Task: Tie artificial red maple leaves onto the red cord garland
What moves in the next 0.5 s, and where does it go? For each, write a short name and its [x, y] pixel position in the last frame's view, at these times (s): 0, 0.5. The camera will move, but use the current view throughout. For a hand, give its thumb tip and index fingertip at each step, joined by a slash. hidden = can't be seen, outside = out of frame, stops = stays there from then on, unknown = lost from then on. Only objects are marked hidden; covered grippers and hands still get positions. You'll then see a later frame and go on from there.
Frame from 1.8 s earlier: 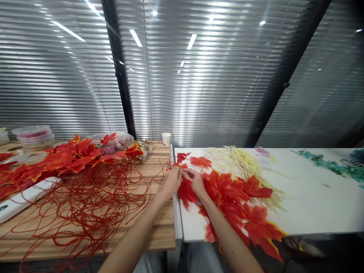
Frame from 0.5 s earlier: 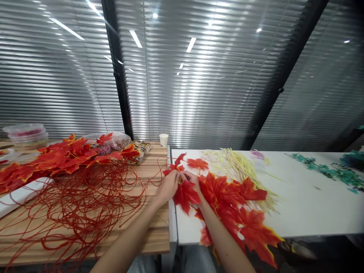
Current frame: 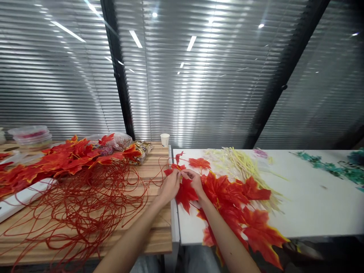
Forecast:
left hand: [180, 174]/[181, 178] [175, 167]/[177, 170]

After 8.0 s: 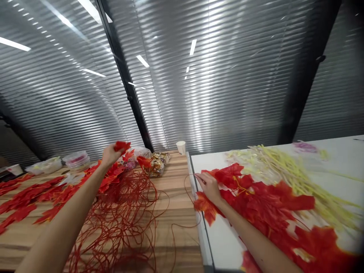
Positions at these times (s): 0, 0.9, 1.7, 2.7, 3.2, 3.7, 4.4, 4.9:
small red maple leaf sprig: [122, 146] [171, 169] [185, 178] [188, 182] [188, 182] stops
left hand: [126, 150]/[123, 149] [176, 164]/[175, 173] [194, 178]/[193, 178] [194, 184]/[194, 185] [194, 183]/[195, 185] [194, 185]/[195, 186] [193, 186]/[194, 188] [192, 187]/[195, 188]
right hand: [197, 177]/[193, 176] [200, 175]/[196, 178] [198, 179]/[195, 180] [198, 183]/[196, 186] [198, 185]/[196, 188] stops

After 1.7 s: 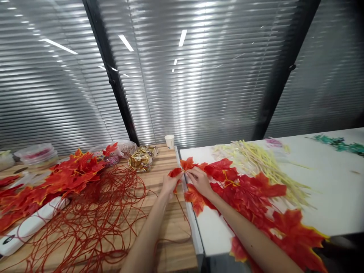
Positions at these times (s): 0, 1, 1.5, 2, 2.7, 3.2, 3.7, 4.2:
small red maple leaf sprig: [176, 173] [178, 176] [177, 177] [178, 177] [179, 177] [179, 179] [181, 179] [183, 181]
left hand: [185, 172]/[183, 172] [184, 178]/[184, 179] [183, 177]/[184, 179] [184, 179]/[185, 180] [183, 180]/[184, 182] [182, 181]/[185, 182] [182, 181]/[188, 177] [182, 180]/[187, 174]
right hand: [188, 173]/[185, 174] [188, 177]/[186, 180] [188, 178]/[186, 182] [187, 179]/[185, 182] [188, 179]/[186, 183] [188, 180]/[185, 183] [189, 180]/[184, 182] [189, 176]/[185, 178]

